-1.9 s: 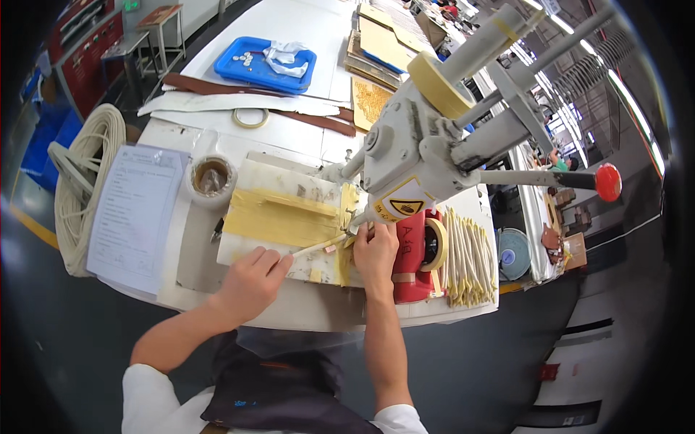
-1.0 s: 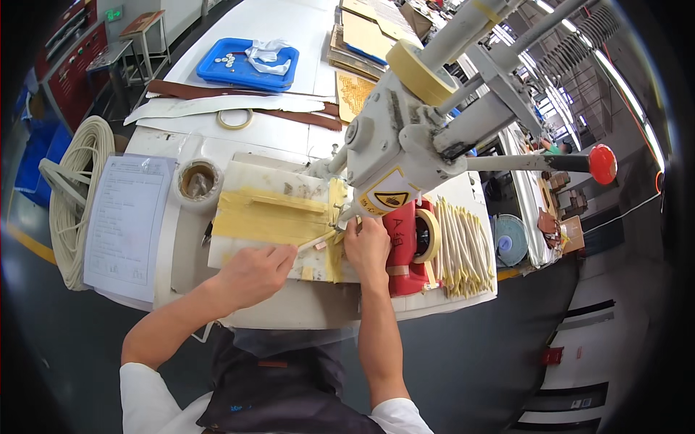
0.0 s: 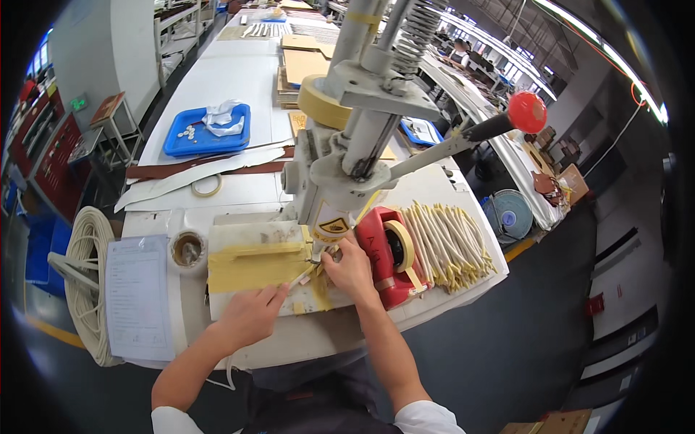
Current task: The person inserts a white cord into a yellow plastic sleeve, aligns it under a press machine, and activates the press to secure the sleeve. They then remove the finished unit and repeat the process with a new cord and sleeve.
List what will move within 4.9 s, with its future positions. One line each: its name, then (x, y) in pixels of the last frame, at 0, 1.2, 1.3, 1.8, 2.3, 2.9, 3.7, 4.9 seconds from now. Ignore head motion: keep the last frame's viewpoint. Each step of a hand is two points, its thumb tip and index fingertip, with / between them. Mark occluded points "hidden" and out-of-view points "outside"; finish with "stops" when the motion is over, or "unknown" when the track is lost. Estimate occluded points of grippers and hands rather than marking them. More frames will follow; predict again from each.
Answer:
long white cord: (298, 280) (299, 279) (299, 279) (295, 281) (300, 281) (296, 282) (299, 282) (264, 268)
press lever with red knob: (469, 136) (469, 136) (469, 136) (469, 136) (466, 143) (460, 142) (423, 244) (459, 142)
short white cord piece with yellow tips: hidden hidden hidden hidden hidden hidden (336, 251) (333, 232)
left hand: (270, 311)/(284, 287) (271, 311)/(285, 286) (272, 309)/(286, 286) (270, 305)/(285, 285) (273, 306)/(289, 286) (271, 309)/(285, 286) (274, 307)/(288, 286) (264, 286)/(264, 266)
right hand: (324, 255)/(330, 238) (323, 262)/(330, 235) (325, 261)/(332, 234) (431, 246)/(427, 224) (523, 71)/(492, 54) (533, 72)/(523, 97) (484, 338)/(459, 332) (322, 265)/(318, 254)

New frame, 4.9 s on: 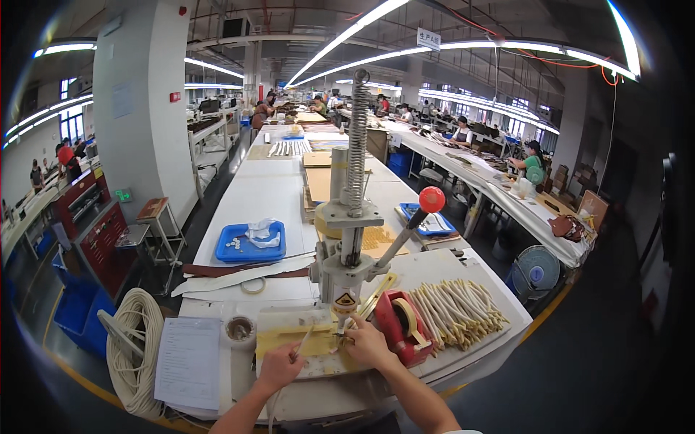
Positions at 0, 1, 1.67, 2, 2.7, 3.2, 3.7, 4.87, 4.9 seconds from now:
long white cord: (301, 345) (289, 348) (273, 392) (272, 395) (304, 393) (325, 422) (269, 363) (277, 362) (279, 362)
short white cord piece with yellow tips: (356, 317) (391, 375) (340, 406) (332, 418) (471, 306) hidden hidden hidden hidden
left hand: (301, 358)/(300, 344) (290, 362)/(291, 352) (306, 402)/(308, 395) (304, 400)/(306, 394) (297, 404)/(299, 395) (314, 431)/(311, 424) (241, 364)/(239, 362) (247, 367)/(244, 364) (245, 368)/(242, 364)
right hand: (349, 343)/(345, 335) (389, 382)/(397, 382) (369, 419)/(374, 414) outside/(353, 428) (473, 312)/(476, 303) (349, 421)/(343, 416) (335, 365)/(340, 359) stops

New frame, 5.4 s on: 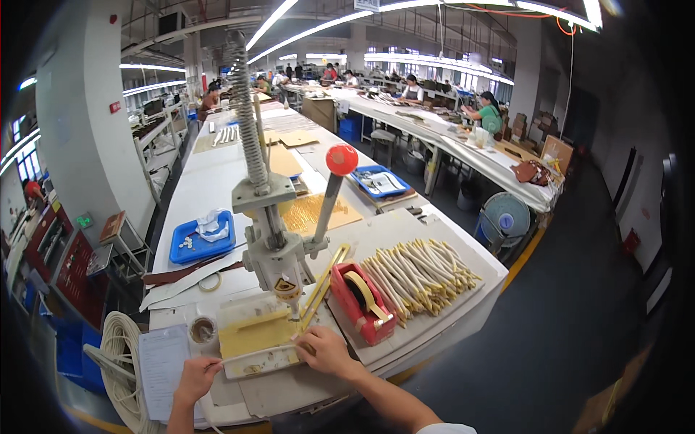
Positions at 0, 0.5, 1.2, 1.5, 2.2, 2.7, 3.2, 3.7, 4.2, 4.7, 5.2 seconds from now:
long white cord: (248, 356) (248, 355) (247, 355) (250, 355) (247, 356) (237, 365) (342, 412) (324, 382) (335, 375) (341, 384) (341, 386)
piece of yellow masking tape: hidden hidden hidden hidden hidden hidden (380, 309) (389, 321) (406, 343) (334, 396) (331, 397)
left hand: (220, 368)/(219, 362) (224, 365)/(223, 362) (221, 366)/(219, 362) (221, 367)/(219, 362) (221, 367)/(221, 362) (214, 375)/(214, 372) (320, 421)/(325, 421) (303, 403)/(309, 404) (317, 392)/(324, 389) (325, 398)/(332, 392) (326, 399)/(332, 394)
right hand: (299, 348)/(300, 342) (302, 347)/(304, 343) (311, 349)/(304, 337) (307, 348)/(303, 339) (306, 347)/(303, 341) (362, 336)/(358, 322) (381, 309)/(384, 316) (398, 326)/(401, 339) (403, 349)/(403, 355) (336, 398)/(346, 397) (336, 397)/(344, 392)

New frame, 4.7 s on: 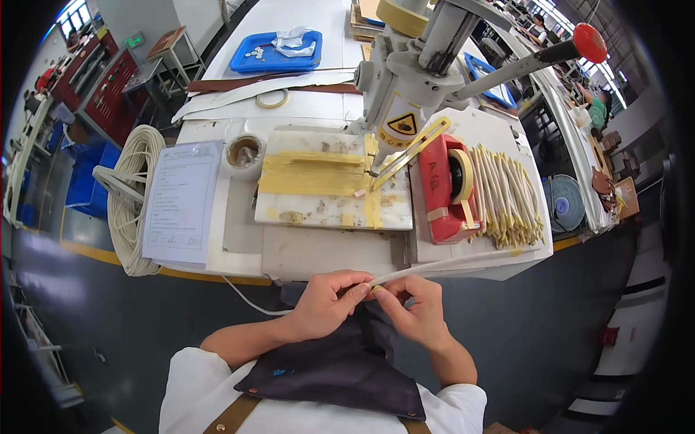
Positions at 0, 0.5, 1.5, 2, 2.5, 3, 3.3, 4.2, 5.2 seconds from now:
long white cord: (391, 277) (391, 280) (411, 316) (411, 308) (406, 306) (405, 319) (402, 311) (399, 304) (326, 264)
piece of yellow masking tape: (376, 288) (373, 289) (394, 323) (394, 312) (386, 305) (388, 321) (388, 319) (375, 316) (308, 267)
left hand: (367, 288)/(374, 281) (369, 291)/(375, 284) (390, 334)/(383, 343) (378, 312)/(389, 296) (367, 307)/(380, 294) (380, 326)/(378, 329) (375, 317)/(381, 336) (371, 310)/(370, 328) (265, 276)/(266, 267)
right hand: (377, 292)/(387, 294) (379, 291)/(389, 289) (393, 312)/(393, 308) (398, 315)/(396, 292) (389, 316)/(389, 298) (395, 315)/(393, 310) (391, 313)/(393, 300) (388, 315)/(377, 307) (396, 252)/(391, 242)

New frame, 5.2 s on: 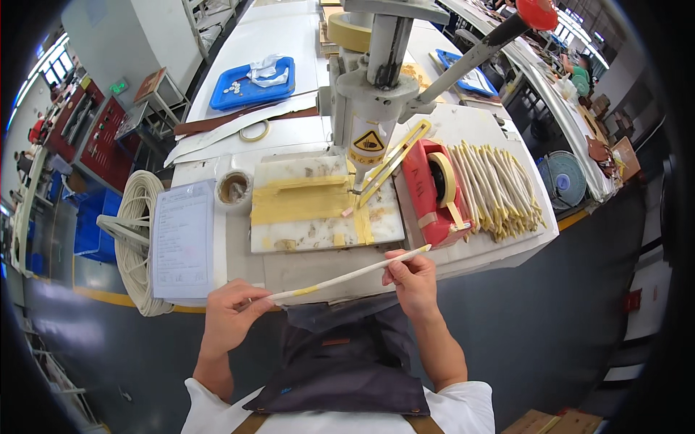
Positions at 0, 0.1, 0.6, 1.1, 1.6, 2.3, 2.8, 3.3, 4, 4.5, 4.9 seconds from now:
long white cord: (324, 284) (321, 280) (319, 235) (320, 224) (324, 223) (342, 214) (344, 212) (345, 210) (349, 207) stops
piece of yellow masking tape: (306, 290) (302, 286) (328, 229) (335, 218) (340, 213) (352, 206) (353, 204) stops
left hand: (267, 303)/(267, 295) (264, 297)/(264, 289) (295, 255)/(292, 247) (297, 245)/(301, 237) (302, 244)/(306, 236) (321, 235)/(333, 219) (321, 235)/(338, 214) (323, 234)/(342, 214) stops
right hand: (390, 264)/(385, 255) (394, 259)/(388, 253) (384, 184)/(387, 179) (379, 176)/(386, 168) (376, 183)/(385, 169) (376, 184)/(381, 175) (375, 185)/(380, 178) (375, 185)/(378, 175) (369, 196)/(377, 172) (365, 198)/(377, 172) (365, 200)/(378, 174)

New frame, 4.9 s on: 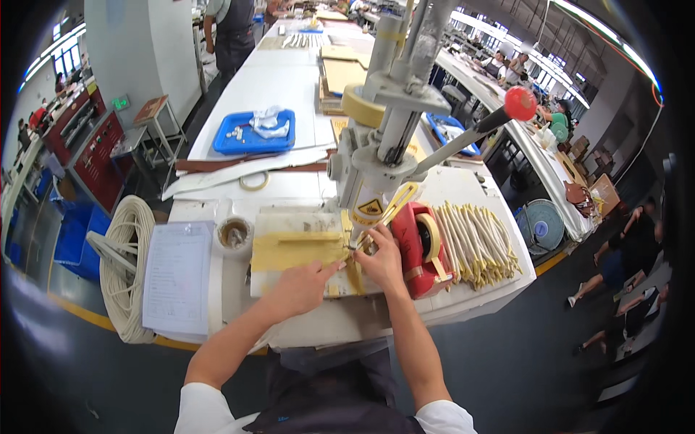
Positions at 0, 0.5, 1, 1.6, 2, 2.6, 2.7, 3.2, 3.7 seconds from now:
long white cord: (343, 260) (337, 263) (341, 263) (316, 261) (312, 259) (312, 257) (312, 257) (318, 252) (309, 259)
press lever with red knob: (475, 132) (475, 132) (466, 199) (473, 151) (491, 137) stops
piece of yellow masking tape: (350, 256) (346, 258) (350, 258) (322, 246) (315, 240) (315, 240) (315, 241) (321, 236) (313, 240)
left hand: (321, 287)/(338, 265) (320, 282)/(338, 262) (322, 283)/(341, 263) (314, 273)/(321, 250) (315, 270)/(312, 245) (314, 271)/(313, 251) (313, 272)/(312, 252) (318, 270)/(318, 249) (311, 271)/(309, 250)
right hand: (355, 254)/(369, 230) (542, 117)/(507, 88) (550, 219)/(515, 242) (536, 99)/(500, 105) (510, 209)/(513, 185) outside outside outside (363, 260)/(355, 246)

